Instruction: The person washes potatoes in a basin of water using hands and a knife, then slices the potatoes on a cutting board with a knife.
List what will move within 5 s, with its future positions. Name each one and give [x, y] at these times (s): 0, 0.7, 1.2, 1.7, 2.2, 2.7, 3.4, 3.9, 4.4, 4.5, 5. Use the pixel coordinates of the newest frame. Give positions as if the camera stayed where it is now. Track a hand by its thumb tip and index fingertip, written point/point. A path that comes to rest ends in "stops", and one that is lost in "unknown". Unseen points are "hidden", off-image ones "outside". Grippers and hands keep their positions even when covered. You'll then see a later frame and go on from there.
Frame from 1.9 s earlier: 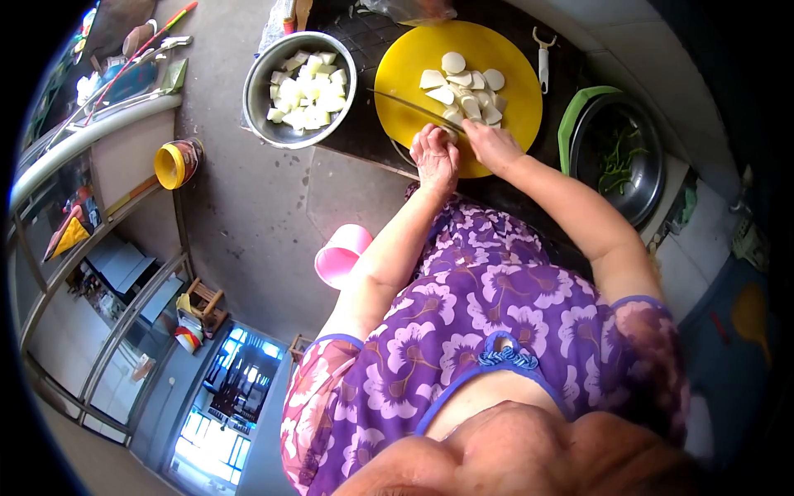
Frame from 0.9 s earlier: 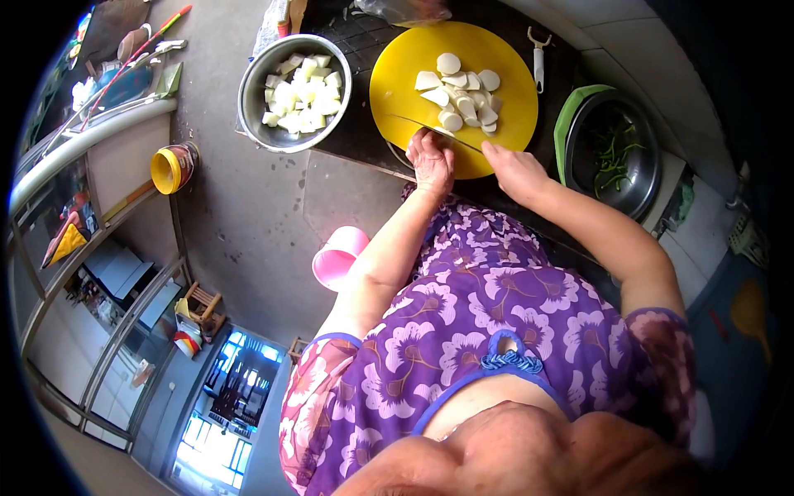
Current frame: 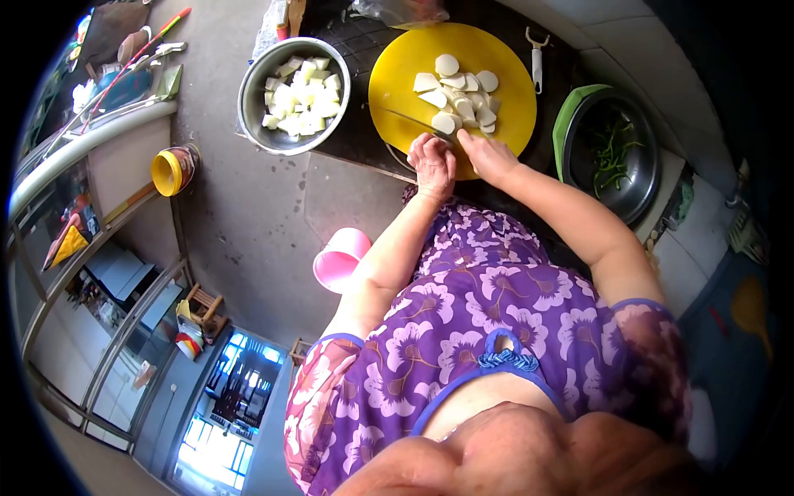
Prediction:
kitchen knife: [429, 128] [447, 141] [429, 120] [442, 120] [443, 122] [455, 137] [444, 130] [440, 112] [454, 125] [453, 129] [438, 118]
peeled potato piece: [440, 140] [437, 141] [438, 141] [440, 146] [446, 142] [456, 143] stops
left hand: [447, 151]/[437, 138] [440, 153]/[433, 138] [449, 158]/[441, 138] [450, 155]/[435, 133] [447, 152]/[437, 141] [461, 157]/[454, 139] [462, 153]/[451, 138] [462, 155]/[450, 135] [462, 151]/[453, 136] [459, 152]/[456, 141] [456, 153]/[460, 146]
right hand: [476, 153]/[467, 139] [506, 175]/[492, 156] [474, 144]/[471, 131] [484, 153]/[483, 141] [489, 160]/[487, 148] [518, 175]/[503, 155] [496, 155]/[485, 139] [495, 151]/[485, 131] [497, 163]/[496, 151] [500, 165]/[496, 153] [487, 152]/[475, 138]

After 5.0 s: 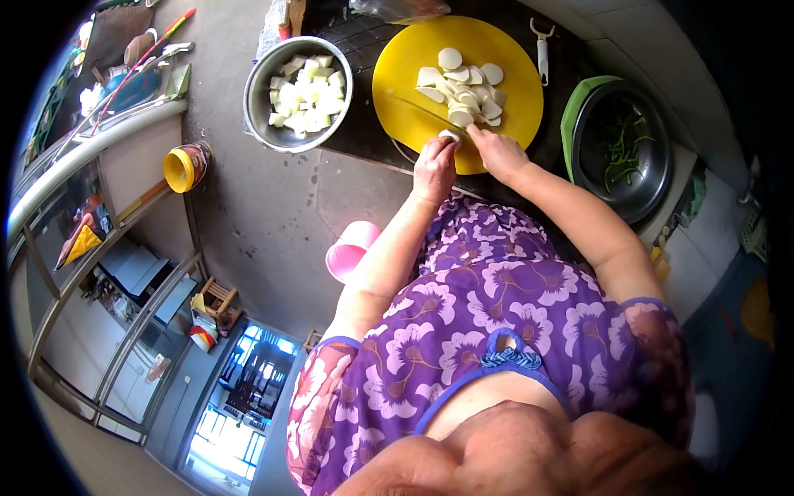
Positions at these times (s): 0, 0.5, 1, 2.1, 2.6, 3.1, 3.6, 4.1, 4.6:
kitchen knife: [434, 114] [436, 125] [448, 113] [438, 120] [445, 132] [458, 131] [452, 115] [448, 114] [445, 119]
left hand: [452, 149]/[456, 142] [454, 149]/[455, 142] [460, 151]/[443, 128] [450, 156]/[457, 146] [446, 163]/[458, 151] [453, 155]/[467, 143] [454, 153]/[467, 142] [452, 151]/[462, 144] [452, 152]/[459, 145]
right hand: [484, 147]/[472, 133] [486, 149]/[474, 135] [481, 143]/[480, 129] [492, 159]/[480, 141] [496, 169]/[485, 149] [515, 164]/[502, 146] [506, 156]/[494, 135] [496, 154]/[486, 133] [495, 155]/[483, 136]

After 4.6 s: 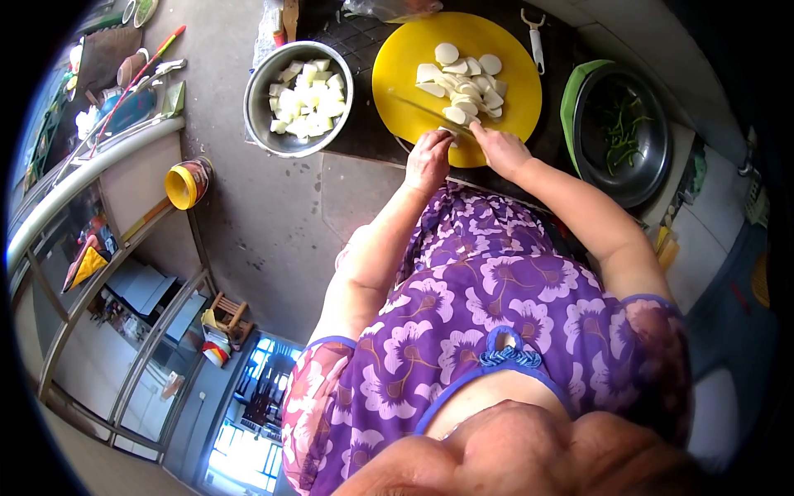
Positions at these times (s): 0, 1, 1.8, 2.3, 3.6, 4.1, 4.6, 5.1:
kitchen knife: [437, 115] [436, 127] [434, 125] [436, 129] [444, 130] [435, 127] [438, 117] [439, 128]
right hand: [490, 147]/[476, 130] [497, 156]/[482, 138] [487, 148]/[475, 130] [492, 153]/[479, 136] [496, 151]/[491, 138] [493, 152]/[484, 136] [481, 143]/[481, 125] [486, 150]/[487, 135]

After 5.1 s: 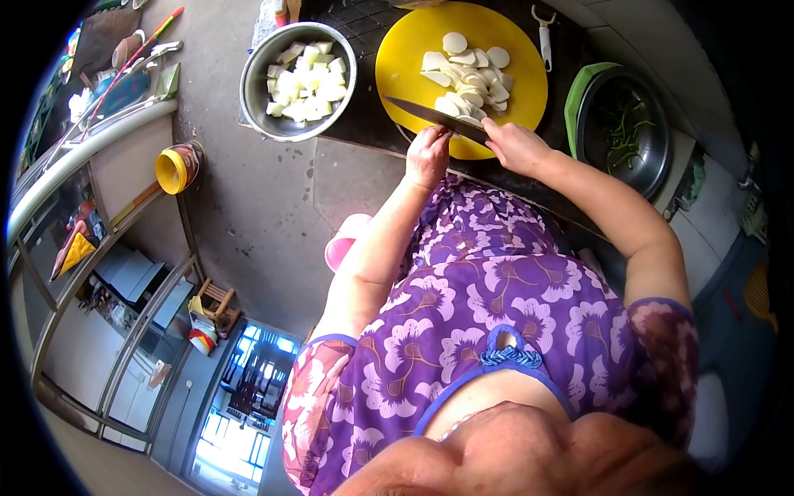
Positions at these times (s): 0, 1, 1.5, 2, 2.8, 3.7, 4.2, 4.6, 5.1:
kitchen knife: [443, 119] [434, 103] [450, 86] [498, 104] [525, 69] hidden hidden hidden hidden
left hand: [447, 138]/[452, 132] [449, 138]/[448, 130] [422, 113]/[414, 101] [462, 105]/[470, 99] [436, 123]/[437, 111] [346, 224]/[350, 207] [276, 283]/[270, 275] [276, 279]/[272, 274] [248, 288]/[246, 284]
right hand: [490, 144]/[491, 129] [472, 130]/[473, 117] [504, 124]/[503, 107] [539, 131]/[539, 109] [546, 100]/[548, 88] [405, 141]/[391, 136] [270, 182]/[267, 185] [199, 156]/[198, 163] [194, 282]/[193, 288]

